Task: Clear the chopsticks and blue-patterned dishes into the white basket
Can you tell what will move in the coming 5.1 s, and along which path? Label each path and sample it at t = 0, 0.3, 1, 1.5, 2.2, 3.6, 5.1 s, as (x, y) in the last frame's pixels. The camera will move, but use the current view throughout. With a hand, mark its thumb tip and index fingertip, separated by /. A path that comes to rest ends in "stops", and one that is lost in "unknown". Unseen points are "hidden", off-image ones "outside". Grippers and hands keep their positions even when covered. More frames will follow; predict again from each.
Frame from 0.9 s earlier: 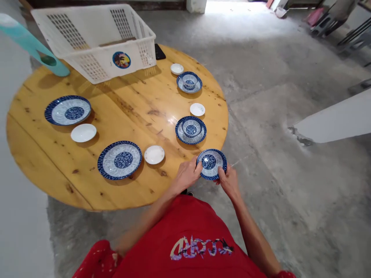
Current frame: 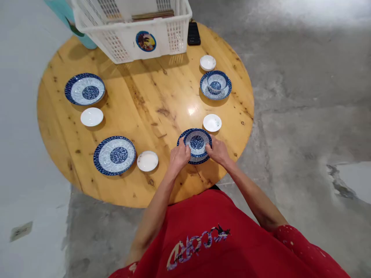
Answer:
blue-patterned bowl: (198, 143) (196, 143) (196, 143) (199, 160) (223, 172) (286, 124) (218, 76)
blue-patterned bowl: (196, 144) (196, 145) (195, 146) (197, 162) (221, 173) (281, 128) hidden
left hand: (187, 146)/(184, 139) (187, 146)/(182, 139) (190, 143)/(189, 142) (195, 160)/(192, 157) (217, 173)/(215, 166) (284, 125)/(274, 124) (216, 81)/(206, 84)
right hand: (208, 144)/(208, 138) (206, 143)/(207, 135) (203, 143)/(200, 143) (208, 158)/(203, 153) (233, 173)/(228, 169) unknown

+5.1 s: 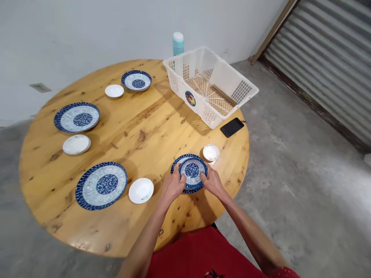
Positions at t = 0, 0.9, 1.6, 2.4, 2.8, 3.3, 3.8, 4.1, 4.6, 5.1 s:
blue-patterned bowl: (193, 171) (191, 171) (191, 169) (213, 186) (231, 212) (257, 198) (286, 171) (284, 144) (264, 72) (224, 83)
blue-patterned bowl: hidden hidden (191, 173) (210, 189) (227, 213) (253, 199) (282, 173) (280, 146) (264, 74) (223, 86)
left hand: (182, 174)/(180, 164) (182, 171)/(176, 164) (187, 168)/(182, 162) (211, 188)/(198, 178) (229, 215)/(218, 200) (257, 200)/(244, 187) unknown
right hand: (202, 173)/(201, 164) (200, 171)/(202, 164) (197, 173)/(194, 165) (224, 188)/(216, 173) (241, 217)/(234, 199) (268, 202)/(258, 186) (296, 172)/(284, 164) (292, 145)/(282, 140) (265, 81)/(259, 81) (229, 89)/(226, 88)

